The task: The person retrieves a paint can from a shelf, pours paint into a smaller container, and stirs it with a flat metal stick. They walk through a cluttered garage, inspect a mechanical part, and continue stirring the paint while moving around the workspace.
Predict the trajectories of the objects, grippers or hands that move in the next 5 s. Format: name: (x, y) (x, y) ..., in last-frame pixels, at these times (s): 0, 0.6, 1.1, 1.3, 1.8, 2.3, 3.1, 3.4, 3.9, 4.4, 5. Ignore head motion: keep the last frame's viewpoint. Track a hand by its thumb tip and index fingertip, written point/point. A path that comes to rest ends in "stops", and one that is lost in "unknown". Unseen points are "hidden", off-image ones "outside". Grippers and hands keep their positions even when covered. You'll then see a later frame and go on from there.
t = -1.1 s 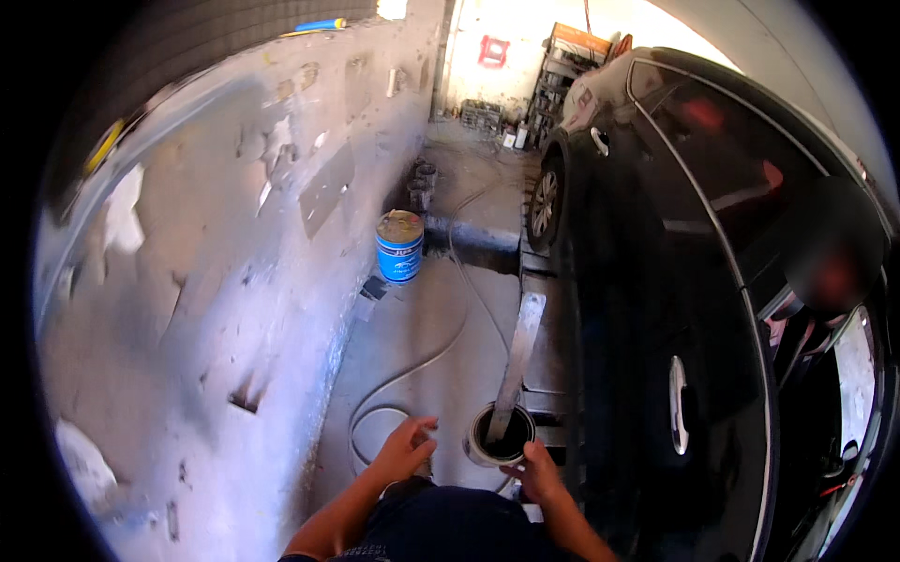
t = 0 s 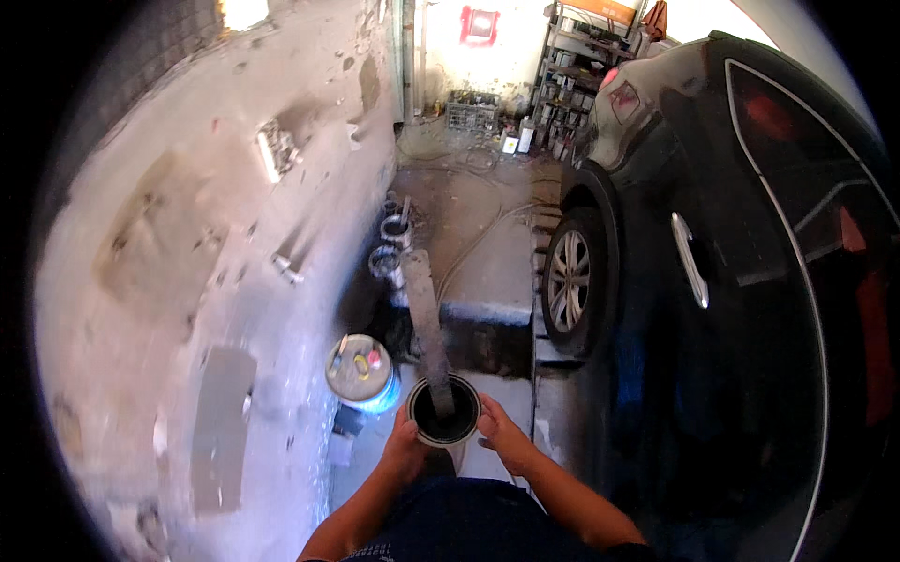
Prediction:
open metal can of black paint: (443, 410) (430, 172) (463, 115) (476, 104) (504, 91) (545, 83) (569, 71) (574, 73) stops
flat metal stirring stick: (427, 333) (421, 137) (454, 95) (472, 87) (513, 80) (557, 77) (591, 67) (600, 68) (609, 63) (606, 59) (600, 69)
left hand: (421, 418)/(434, 388) (414, 165)/(420, 176) (453, 111)/(451, 120) (466, 101)/(465, 107) (495, 86)/(493, 92) (538, 76)/(539, 83) (561, 67)/(561, 72) (566, 68)/(565, 73) stops
right hand: (478, 413)/(483, 396) (525, 259)/(525, 266) (543, 153)/(541, 155) (543, 157)/(543, 159) (550, 153)/(549, 155) (567, 68)/(570, 70) (600, 64)/(600, 66) (610, 64)/(611, 67) (618, 58)/(619, 60) (613, 54)/(614, 57) (609, 64)/(611, 67)

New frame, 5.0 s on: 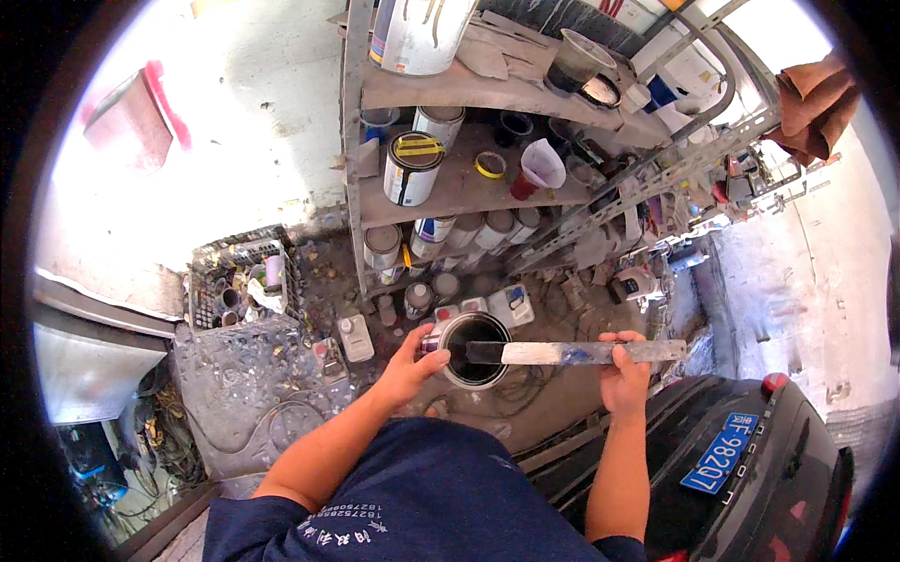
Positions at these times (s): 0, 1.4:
open metal can of black paint: (474, 350) (463, 368)

